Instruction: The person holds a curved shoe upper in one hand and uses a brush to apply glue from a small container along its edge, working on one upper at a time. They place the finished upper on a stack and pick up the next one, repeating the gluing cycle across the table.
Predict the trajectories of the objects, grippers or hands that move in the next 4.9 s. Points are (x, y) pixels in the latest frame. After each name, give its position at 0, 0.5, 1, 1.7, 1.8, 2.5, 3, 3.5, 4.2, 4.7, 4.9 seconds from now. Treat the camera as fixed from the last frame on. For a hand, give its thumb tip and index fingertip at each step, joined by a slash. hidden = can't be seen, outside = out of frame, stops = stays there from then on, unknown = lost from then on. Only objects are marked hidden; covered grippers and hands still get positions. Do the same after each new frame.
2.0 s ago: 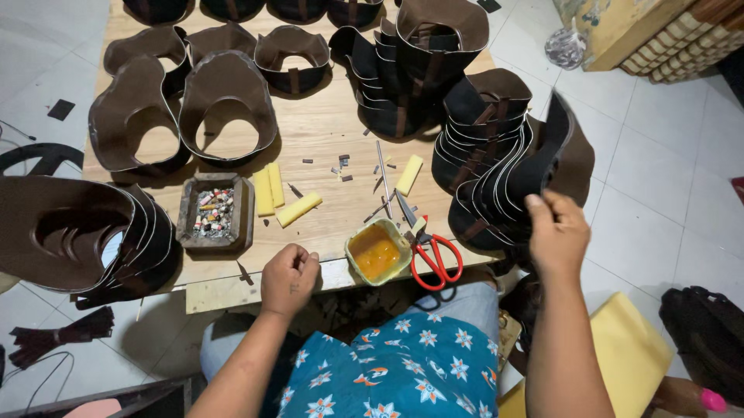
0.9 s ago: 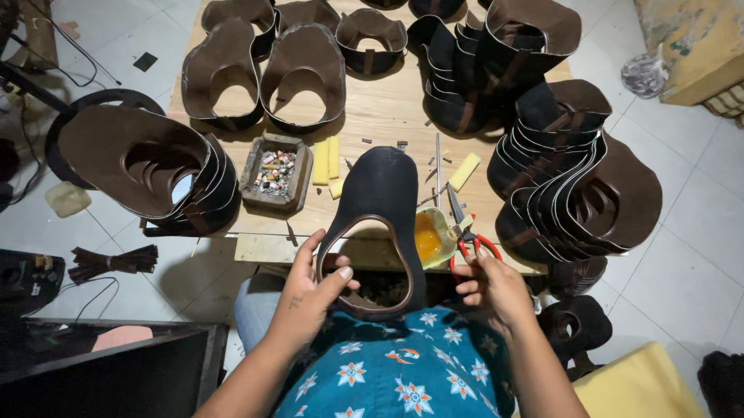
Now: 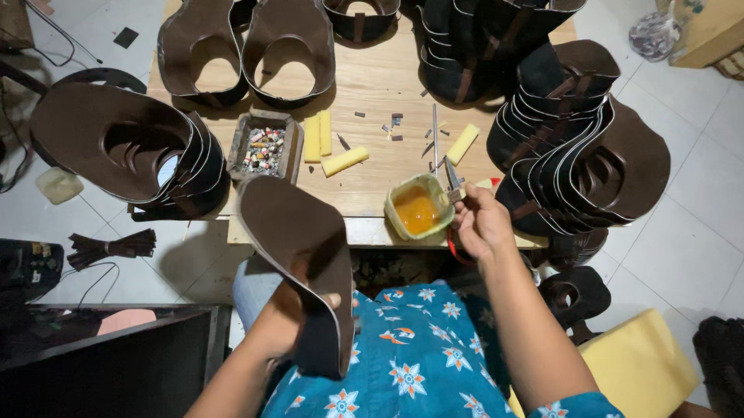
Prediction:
black shoe upper with brown lining: (302, 267) (281, 250) (286, 249) (288, 228) (301, 232) (340, 248) (431, 255) (438, 248) (409, 229) (355, 242) (338, 253)
glue brush with red-tipped handle: (467, 190) (471, 196) (437, 185) (460, 196) (456, 203) (423, 223) (410, 239) (400, 252) (417, 209) (429, 178) (449, 180)
small square glue container: (418, 207) (404, 187) stops
left hand: (337, 300)/(330, 265) (330, 274)/(332, 262) (338, 268)/(339, 242) (327, 249)/(339, 240) (333, 249)/(346, 242) (346, 249)/(359, 236) (353, 240)/(365, 246) (356, 233)/(363, 242) (334, 221)/(347, 214) (334, 247)/(333, 222) (331, 240)/(332, 225)
right hand: (471, 186)/(466, 189) (481, 189)/(465, 195) (424, 193)/(431, 183) (437, 206)/(439, 204) (435, 217)/(433, 209) (394, 242)/(398, 228) (411, 230)/(409, 220) (402, 243)/(403, 229) (417, 251)/(418, 221) (414, 193)/(430, 184) (430, 187)/(440, 177)

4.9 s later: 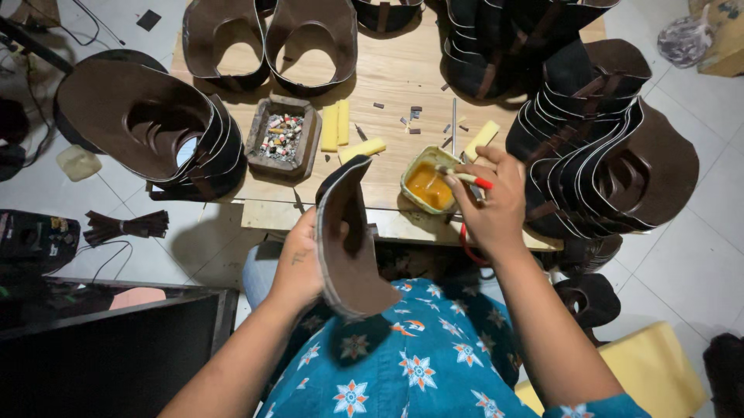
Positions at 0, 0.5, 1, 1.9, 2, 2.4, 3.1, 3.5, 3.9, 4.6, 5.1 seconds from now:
black shoe upper with brown lining: (351, 242) (433, 237) (442, 257) (362, 282) (367, 282) (344, 288) (343, 286) (361, 280) (358, 278) (358, 271) (345, 275)
glue brush with red-tipped handle: (465, 178) (400, 236) (411, 238) (435, 241) (438, 241) (433, 233) (460, 176) (437, 219) (435, 226) (450, 215) (459, 216)
left hand: (345, 228)/(347, 213) (370, 227)/(378, 202) (361, 226)/(370, 200) (355, 215)/(355, 190) (357, 212)/(359, 195) (357, 225)/(346, 184) (335, 223)/(337, 211) (361, 230)/(361, 210) (332, 210)/(350, 204) (359, 215)/(362, 206) (374, 255)/(371, 220)
right hand: (449, 180)/(459, 170) (435, 229)/(428, 219) (427, 244)/(429, 226) (411, 247)/(410, 241) (412, 246)/(412, 233) (411, 239)/(413, 225) (446, 180)/(454, 171) (418, 229)/(418, 221) (413, 231)/(412, 217) (430, 225)/(426, 211) (429, 223)/(428, 217)

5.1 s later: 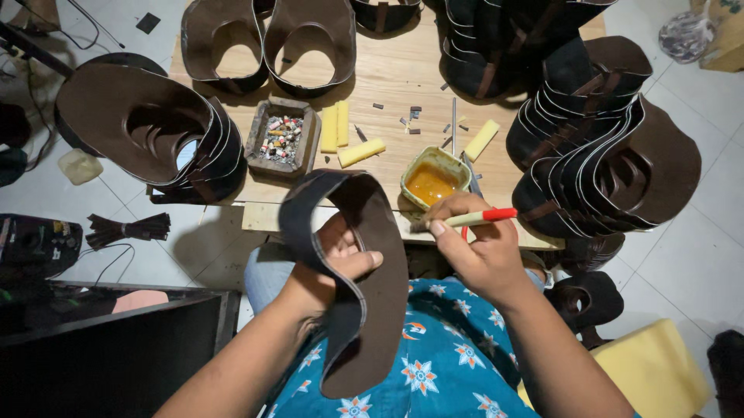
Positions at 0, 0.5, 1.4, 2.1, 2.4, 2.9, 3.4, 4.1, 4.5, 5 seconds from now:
black shoe upper with brown lining: (351, 279) (341, 259) (352, 242) (372, 254) (370, 257) (349, 241) (333, 247) (336, 248) (356, 304) (337, 303)
glue brush with red-tipped handle: (465, 219) (458, 181) (479, 204) (482, 210) (469, 202) (462, 239) (471, 251) (452, 240) (455, 183) (461, 183)
left hand: (380, 258)/(376, 223) (362, 245)/(354, 221) (381, 235)/(386, 207) (395, 250)/(399, 218) (397, 251)/(399, 230) (376, 236)/(377, 206) (371, 239)/(378, 222) (373, 244)/(380, 226) (362, 242)/(351, 217) (356, 250)/(359, 264)
right hand: (435, 226)/(434, 220) (444, 188)/(449, 177) (464, 207)/(462, 196) (457, 211)/(458, 195) (447, 210)/(444, 194) (441, 250)/(439, 240) (444, 256)/(444, 245) (427, 245)/(425, 234) (438, 188)/(445, 178) (447, 189)/(453, 177)

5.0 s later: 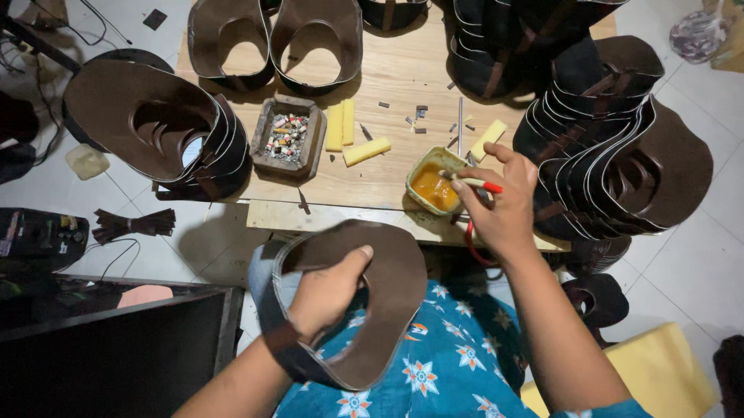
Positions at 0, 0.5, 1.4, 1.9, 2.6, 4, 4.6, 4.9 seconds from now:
black shoe upper with brown lining: (345, 302) (352, 298) (339, 298) (331, 287) (323, 304) (310, 280) (338, 289) (337, 283)
glue brush with red-tipped handle: (471, 182) (476, 223) (483, 224) (490, 226) (454, 183) (490, 228) (453, 183) (471, 186)
left hand: (365, 249)/(368, 263) (381, 249)/(380, 269) (383, 259)/(399, 260) (376, 261)/(398, 279) (347, 232)/(348, 199) (356, 242)/(371, 251) (362, 234)/(375, 204) (367, 232)/(385, 223)
right hand: (457, 188)/(463, 176) (456, 231)/(452, 220) (460, 230)/(459, 219) (466, 232)/(464, 221) (440, 191)/(462, 159) (465, 232)/(463, 223) (436, 189)/(461, 154) (458, 188)/(466, 176)

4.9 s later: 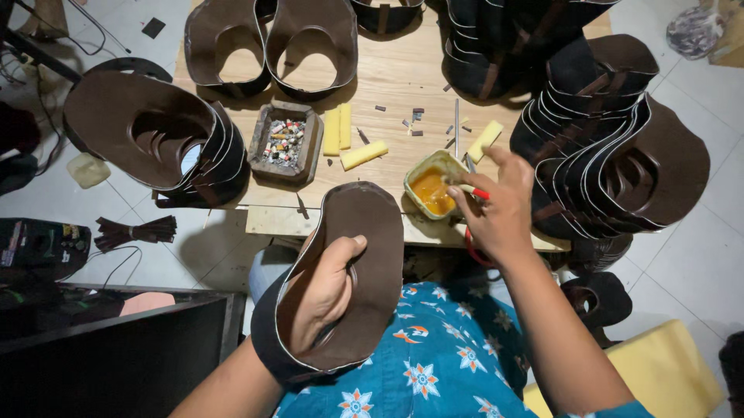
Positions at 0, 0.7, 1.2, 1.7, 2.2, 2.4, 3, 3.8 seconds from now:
black shoe upper with brown lining: (335, 288) (354, 281) (373, 275) (373, 269) (366, 269) (375, 268) (376, 267) (362, 266)
glue brush with red-tipped handle: (467, 189) (479, 211) (499, 200) (484, 214) (482, 228) (499, 196) (476, 182) (477, 217)
left hand: (364, 237)/(382, 228) (374, 219)/(390, 221) (400, 252)/(412, 245) (396, 249)/(399, 214) (396, 242)/(412, 237) (411, 265)/(419, 253) (354, 221)/(360, 189) (398, 237)/(404, 223)
right hand: (454, 191)/(462, 179) (460, 215)/(454, 202) (479, 197)/(482, 182) (463, 212)/(459, 201) (460, 231)/(455, 225) (479, 197)/(478, 187) (458, 186)/(464, 174) (458, 221)/(455, 208)

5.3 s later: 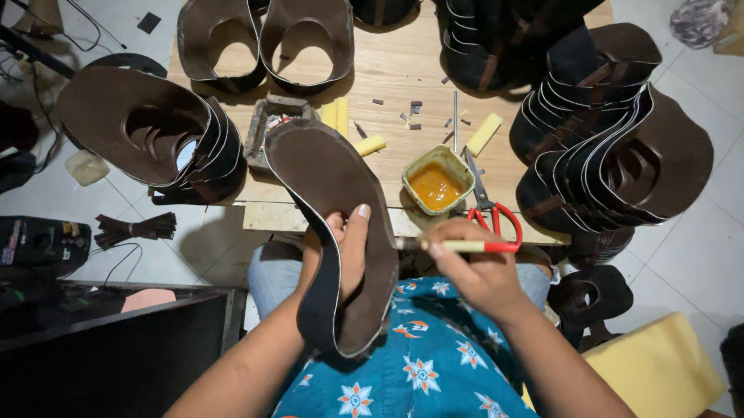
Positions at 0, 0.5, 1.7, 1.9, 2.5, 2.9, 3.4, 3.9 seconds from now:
black shoe upper with brown lining: (339, 238) (395, 256) (351, 219) (350, 221) (379, 243) (396, 206) (360, 160) (414, 145)
glue brush with red-tipped handle: (456, 245) (451, 183) (451, 247) (447, 254) (482, 192) (505, 193) (501, 186) (501, 186)
left hand: (361, 211)/(364, 231) (366, 253)/(365, 220) (368, 229)/(364, 205) (369, 229)/(367, 200) (359, 224)/(370, 206) (343, 199)/(346, 165) (343, 196)/(333, 170) (352, 191)/(340, 162)
right hand: (434, 250)/(431, 243) (433, 194)/(439, 186) (424, 253)/(423, 242) (423, 255)/(425, 242) (462, 196)/(463, 183) (514, 179)/(488, 190) (460, 245)/(440, 231) (481, 207)/(418, 198)

